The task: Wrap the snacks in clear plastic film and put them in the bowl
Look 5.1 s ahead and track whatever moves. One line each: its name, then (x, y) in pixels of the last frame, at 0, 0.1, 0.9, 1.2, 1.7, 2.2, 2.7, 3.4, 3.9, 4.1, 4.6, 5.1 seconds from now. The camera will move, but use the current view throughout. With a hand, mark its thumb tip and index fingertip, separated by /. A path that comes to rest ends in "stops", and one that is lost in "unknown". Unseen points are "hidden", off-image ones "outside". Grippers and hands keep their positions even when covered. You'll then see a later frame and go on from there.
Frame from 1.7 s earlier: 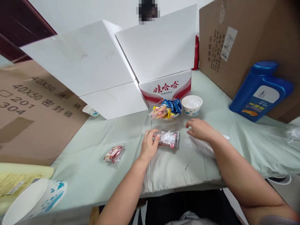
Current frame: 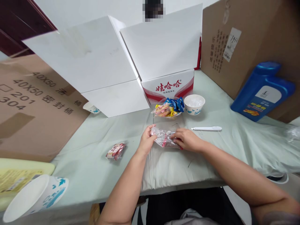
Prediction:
brown snack packets with red and green ends: (165, 138) (166, 140) (169, 131) (169, 132) (169, 135) (171, 138) (170, 140) (173, 139) (172, 140) (171, 143) (171, 145) (175, 157)
clear plastic film sheet: (165, 137) (166, 138) (169, 131) (169, 132) (170, 142) (171, 147) (169, 150) (166, 144) (169, 150) (168, 152) stops
left hand: (158, 136)/(156, 126) (158, 136)/(159, 130) (159, 134)/(160, 126) (157, 133)/(160, 133) (164, 150)/(162, 151) (166, 147)/(167, 130) (161, 143)/(164, 135) (148, 130)/(148, 127) (175, 151)/(170, 128) (174, 155)/(170, 132) (172, 156)/(171, 134) (171, 164)/(177, 153)
right hand: (174, 140)/(171, 139) (176, 137)/(174, 139) (181, 129)/(177, 123) (183, 128)/(181, 129) (185, 146)/(186, 149) (182, 143)/(176, 126) (176, 142)/(170, 133) (181, 133)/(173, 131) (180, 134)/(172, 126) (179, 137)/(172, 128) (178, 140)/(171, 138) (177, 143)/(172, 139)

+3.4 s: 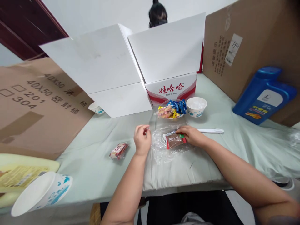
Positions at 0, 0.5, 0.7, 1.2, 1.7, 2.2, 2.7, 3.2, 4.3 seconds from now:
brown snack packets with red and green ends: (175, 140) (174, 141) (173, 144) (173, 146) (177, 158) (152, 127) (172, 103) stops
clear plastic film sheet: (168, 145) (171, 151) (170, 153) (170, 153) (171, 154) (167, 154) (167, 153) (168, 153) (175, 155)
left hand: (151, 130)/(151, 128) (177, 153)/(172, 130) (176, 156)/(172, 134) (174, 157)/(174, 135) (173, 165)/(179, 154) (161, 136)/(155, 121) (170, 109)/(175, 100) (176, 124)/(177, 123) (178, 173)/(177, 149)
right hand: (183, 135)/(175, 133) (182, 135)/(174, 128) (181, 138)/(174, 129) (180, 141)/(174, 140) (179, 144)/(174, 140) (179, 144)/(174, 139) (179, 143)/(174, 140) (180, 146)/(174, 139) (180, 143)/(177, 129)

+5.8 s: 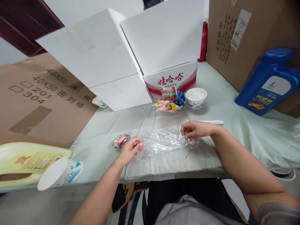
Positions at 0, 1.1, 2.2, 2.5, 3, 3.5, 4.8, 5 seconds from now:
clear plastic film sheet: (163, 140) (163, 138) (167, 138) (165, 138) (161, 136) (162, 137) (178, 135) (180, 133)
left hand: (143, 144)/(142, 144) (142, 133)/(139, 130) (152, 143)/(148, 133) (148, 158)/(150, 153) (138, 150)/(140, 150) (140, 140)/(140, 137) (176, 155)/(184, 148) (176, 155)/(182, 146)
right hand: (186, 140)/(185, 136) (182, 126)/(182, 124) (181, 131)/(178, 126) (182, 140)/(180, 135) (189, 140)/(187, 141) (182, 128)/(182, 129) (179, 124)/(176, 125) (177, 125)/(180, 123)

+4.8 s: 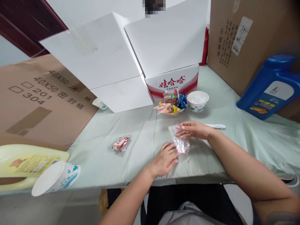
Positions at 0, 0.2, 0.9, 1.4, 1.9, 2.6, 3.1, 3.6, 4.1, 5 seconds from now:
clear plastic film sheet: (180, 139) (182, 137) (179, 136) (176, 138) (175, 139) (161, 138) (165, 146) (168, 144) (167, 143) (176, 104)
left hand: (178, 160)/(186, 152) (177, 159)/(184, 150) (177, 159)/(179, 151) (178, 158)/(179, 155) (168, 150)/(167, 135) (162, 139)/(162, 135) (166, 142)/(166, 136) (172, 148)/(168, 138) (170, 145)/(167, 140) (168, 108)/(170, 105)
right hand: (181, 128)/(178, 129) (179, 128)/(181, 126) (178, 127)/(180, 126) (175, 125)/(179, 126) (175, 127)/(178, 128) (169, 150)/(162, 147) (167, 145)/(168, 141) (170, 141)/(170, 138) (168, 140)/(169, 138) (172, 145)/(170, 142)

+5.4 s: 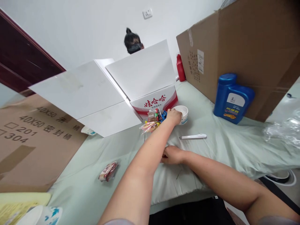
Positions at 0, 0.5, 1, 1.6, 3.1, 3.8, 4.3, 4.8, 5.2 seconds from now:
red and dark snack packets: (108, 172) (108, 172) (120, 163) (154, 157) (156, 153) (159, 146) (158, 144) (156, 151) (156, 154)
clear plastic film sheet: (168, 118) (179, 113) stops
clear plastic film sheet: (110, 173) (110, 173) (122, 162) (156, 157) (158, 153) (158, 144) (154, 143) (152, 148) (150, 149)
white utility knife: (193, 137) (193, 137) (193, 137) (183, 139) (167, 145) stops
left hand: (178, 117)/(182, 115) (164, 151)/(168, 144) (124, 166)/(122, 159) (148, 147)/(152, 145) (157, 158)/(152, 140) (153, 150)/(151, 152) (143, 149)/(139, 140) (140, 145)/(139, 147) (140, 145)/(137, 147)
right hand: (161, 162)/(160, 160) (161, 158)/(160, 158) (161, 160)/(160, 159) (188, 137)/(187, 137) (161, 150)/(160, 146) (170, 140)/(166, 137) (175, 135)/(170, 133) (167, 138)/(166, 139) (165, 139)/(162, 136)

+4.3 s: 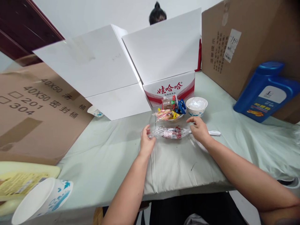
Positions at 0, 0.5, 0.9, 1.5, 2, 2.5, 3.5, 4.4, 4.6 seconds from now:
red and dark snack packets: (172, 133) (171, 140) (171, 143) (169, 141) (161, 142) (165, 143) (169, 146) (160, 108) (169, 104)
clear plastic film sheet: (169, 132) (168, 136) (167, 137) (161, 136) (158, 134) (148, 137) (164, 150) (165, 149) (166, 153)
left hand: (154, 137)/(150, 127) (153, 132)/(152, 134) (152, 132)/(149, 133) (145, 130)/(145, 133) (148, 132)/(149, 130) (167, 151)/(168, 136) (170, 157)/(169, 135) (162, 114)/(165, 105) (168, 111)/(171, 103)
right hand: (192, 126)/(187, 123) (183, 128)/(181, 129) (184, 129)/(181, 126) (176, 142)/(176, 132) (174, 144)/(166, 137) (174, 141)/(169, 140) (172, 155)/(169, 138) (173, 139)/(173, 141) (173, 139)/(174, 141)

